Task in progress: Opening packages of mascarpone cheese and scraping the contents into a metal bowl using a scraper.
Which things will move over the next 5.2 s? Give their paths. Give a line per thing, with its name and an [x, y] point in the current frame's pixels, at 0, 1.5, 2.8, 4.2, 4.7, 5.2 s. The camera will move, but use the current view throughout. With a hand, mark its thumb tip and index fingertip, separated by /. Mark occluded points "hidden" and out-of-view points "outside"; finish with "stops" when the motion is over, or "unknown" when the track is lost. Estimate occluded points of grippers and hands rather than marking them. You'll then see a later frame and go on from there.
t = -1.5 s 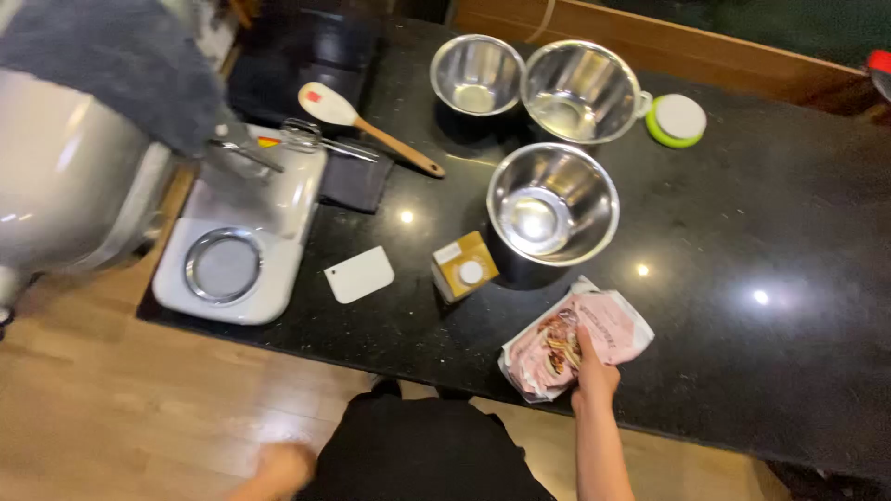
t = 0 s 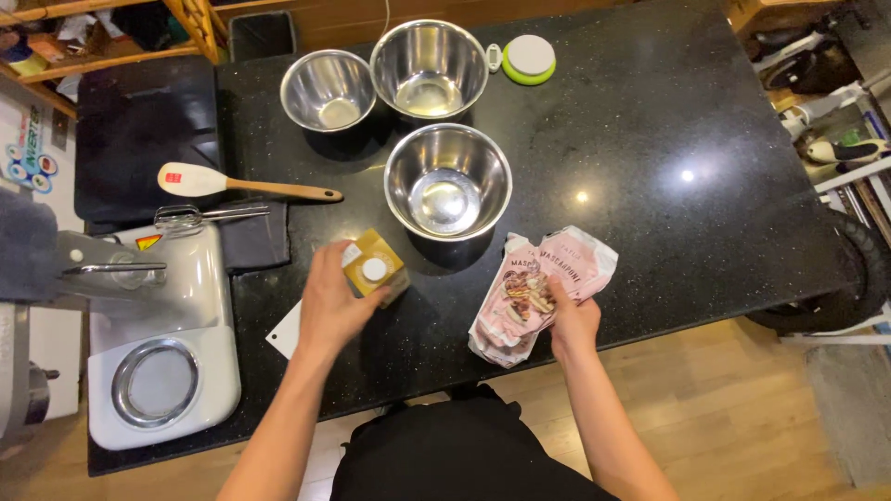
flattened pink mascarpone pouch: [551, 289] [537, 296] [493, 315] [503, 315] stops
crumpled pink mascarpone pouch: [511, 295] [549, 337] [671, 243] stops
gold carton with white cap: [376, 270] [351, 256] stops
left hand: [387, 298]/[353, 246] [539, 326]/[515, 321] [505, 344]/[489, 324] [490, 276]/[480, 301] [488, 273]/[493, 269] [486, 267]/[489, 280]
right hand: [555, 277]/[565, 280] [554, 277]/[559, 273] [554, 238]/[568, 198] [508, 268]/[506, 254] [514, 262]/[506, 250] [517, 263]/[510, 254]

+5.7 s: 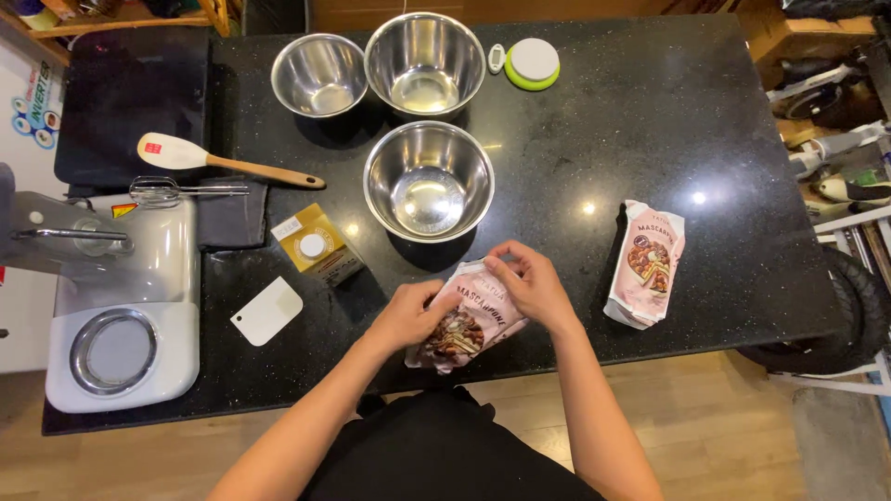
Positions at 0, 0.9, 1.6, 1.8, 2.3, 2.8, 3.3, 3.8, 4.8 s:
flattened pink mascarpone pouch: [468, 317] [483, 304] [509, 296] [520, 291] [523, 284] [533, 279] [544, 292] [533, 300] [534, 270]
left hand: [457, 299]/[439, 313] [461, 318]/[445, 321] [476, 316]/[460, 317] [476, 323]/[470, 306] [494, 356]/[493, 319] [511, 329]/[506, 296] [512, 319]/[513, 290] [519, 285]/[515, 277] [508, 300]/[516, 283]
right hand: [489, 265]/[487, 265] [567, 248]/[514, 250] [539, 283]/[531, 303] [558, 277]/[544, 292] [556, 287]/[547, 276] [528, 336]/[562, 289] [531, 331]/[536, 304] [589, 300]/[574, 296] [551, 294]/[558, 289]

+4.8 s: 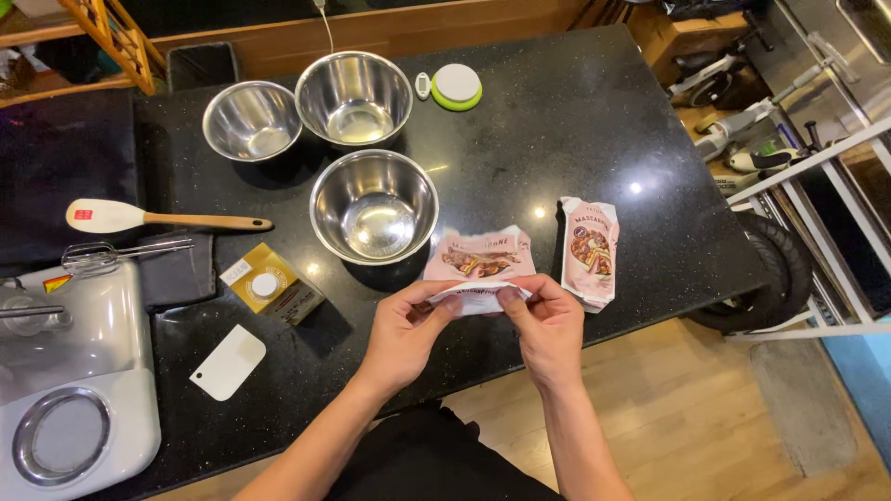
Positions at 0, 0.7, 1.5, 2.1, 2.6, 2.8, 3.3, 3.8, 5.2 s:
flattened pink mascarpone pouch: [480, 270] [480, 288] [459, 278] [448, 297] [454, 291] [444, 304] [452, 324] [445, 306] [475, 270]
left hand: [461, 302]/[465, 285] [460, 285]/[463, 275] [463, 257]/[457, 251] [439, 225]/[431, 249] [459, 278]/[446, 227] [458, 265]/[444, 256] [460, 265]/[441, 240] [444, 262]/[423, 288] [448, 325]/[446, 293]
right hand: [499, 290]/[505, 284] [537, 265]/[530, 285] [468, 274]/[489, 227] [495, 235]/[480, 248] [496, 254]/[488, 254] [476, 263]/[480, 263] [494, 265]/[501, 262] [481, 266]/[478, 287] [442, 275]/[437, 250]

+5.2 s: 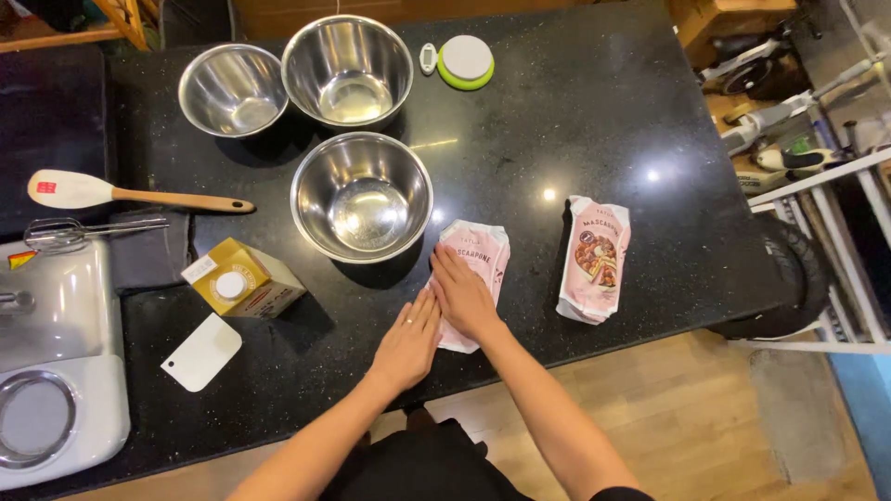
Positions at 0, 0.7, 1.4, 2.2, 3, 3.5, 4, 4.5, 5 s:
flattened pink mascarpone pouch: [469, 283] [454, 276] [433, 306] [461, 307] [477, 294] [468, 287] [466, 286] [460, 282] [491, 303]
white plastic scraper: [202, 352] [202, 352] [207, 380] [493, 329] [469, 330] [453, 332] [450, 318] [453, 324] [464, 258]
left hand: [438, 335]/[438, 300] [359, 332]/[359, 316] [224, 402]/[176, 385] [446, 385]/[438, 342] [470, 414]/[463, 363] [459, 377]/[459, 352] [448, 395]/[464, 354] [453, 369]/[462, 350] [452, 367]/[459, 351]
right hand: [434, 282]/[432, 254] [421, 283]/[422, 259] [389, 422]/[381, 417] [488, 334]/[498, 342] [477, 344]/[479, 323] [460, 351]/[466, 332] [456, 334]/[465, 322] [462, 338]/[470, 319] [472, 272]/[479, 262]

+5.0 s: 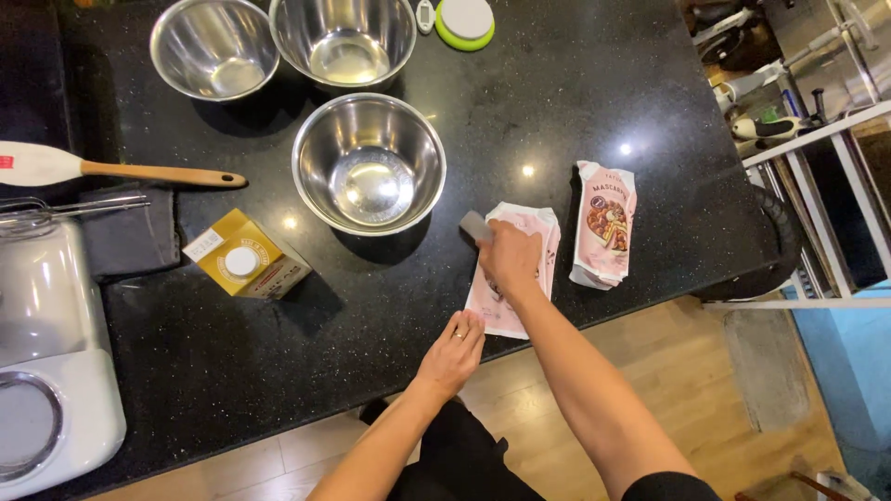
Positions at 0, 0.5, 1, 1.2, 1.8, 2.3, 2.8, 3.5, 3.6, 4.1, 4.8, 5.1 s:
flattened pink mascarpone pouch: [512, 270] [508, 265] [477, 251] [478, 248] [490, 258] [460, 258] [462, 261] [477, 268] [477, 266] [486, 265] [486, 254] [489, 256]
white plastic scraper: [476, 228] [492, 312] [479, 289] [473, 268] [503, 288] [483, 294] [487, 266] [537, 287] [523, 288] [533, 280] [537, 270] [540, 268]
left hand: [478, 336]/[482, 321] [476, 337]/[483, 318] [482, 335]/[485, 324] [484, 334]/[487, 324] [477, 347]/[485, 313] [481, 337]/[491, 317] [481, 340]/[483, 328] [473, 381]/[469, 322] [476, 379]/[471, 320] [501, 337]/[479, 321] [500, 325]/[487, 323] [515, 311]/[487, 314]
right hand: [484, 243]/[490, 233] [492, 329]/[508, 308] [483, 301]/[489, 277] [479, 281]/[482, 264] [506, 304]/[520, 284] [491, 309]/[498, 286] [489, 283]/[500, 268] [542, 289]/[538, 317] [523, 291]/[524, 309] [534, 286]/[521, 267] [539, 291]/[526, 269] [533, 277]/[530, 278]

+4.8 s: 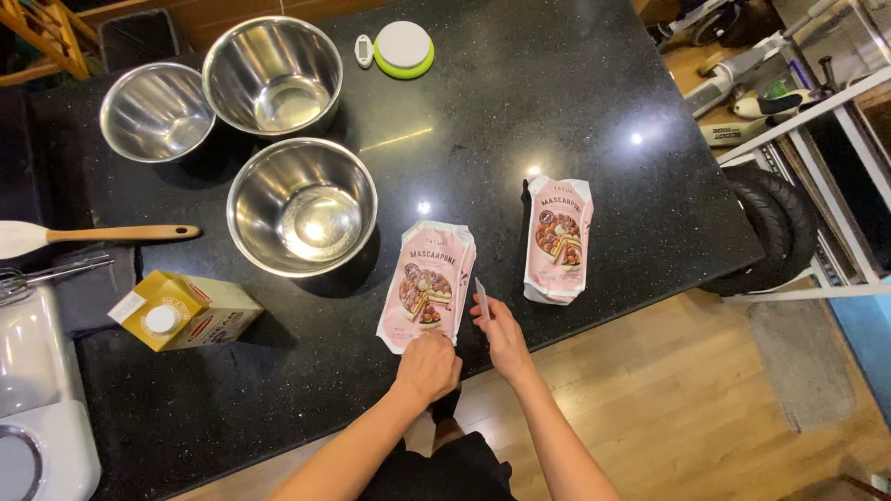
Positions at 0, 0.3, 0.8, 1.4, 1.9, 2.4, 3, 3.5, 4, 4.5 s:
flattened pink mascarpone pouch: [427, 287] [425, 289] [433, 294] [422, 287] [409, 299] [404, 294] [402, 303] [419, 300] stops
white plastic scraper: [482, 299] [478, 299] [445, 279] [407, 319] [404, 289] [395, 307] [386, 278] [399, 338] [407, 315] [401, 345]
left hand: [453, 356]/[441, 354] [461, 343]/[439, 345] [448, 394]/[437, 359] [426, 384]/[430, 347] [420, 380]/[425, 345] [411, 398]/[382, 339] [398, 416]/[375, 352] [391, 419]/[384, 364] [391, 412]/[390, 364] [390, 413]/[395, 372]
right hand: [482, 322]/[474, 298] [468, 310]/[470, 309] [450, 297]/[458, 275] [421, 326]/[421, 312] [420, 291]/[418, 282] [404, 324]/[408, 295] [394, 296]/[400, 285] [396, 359]/[411, 343] [410, 332]/[422, 321] [417, 341]/[411, 333]

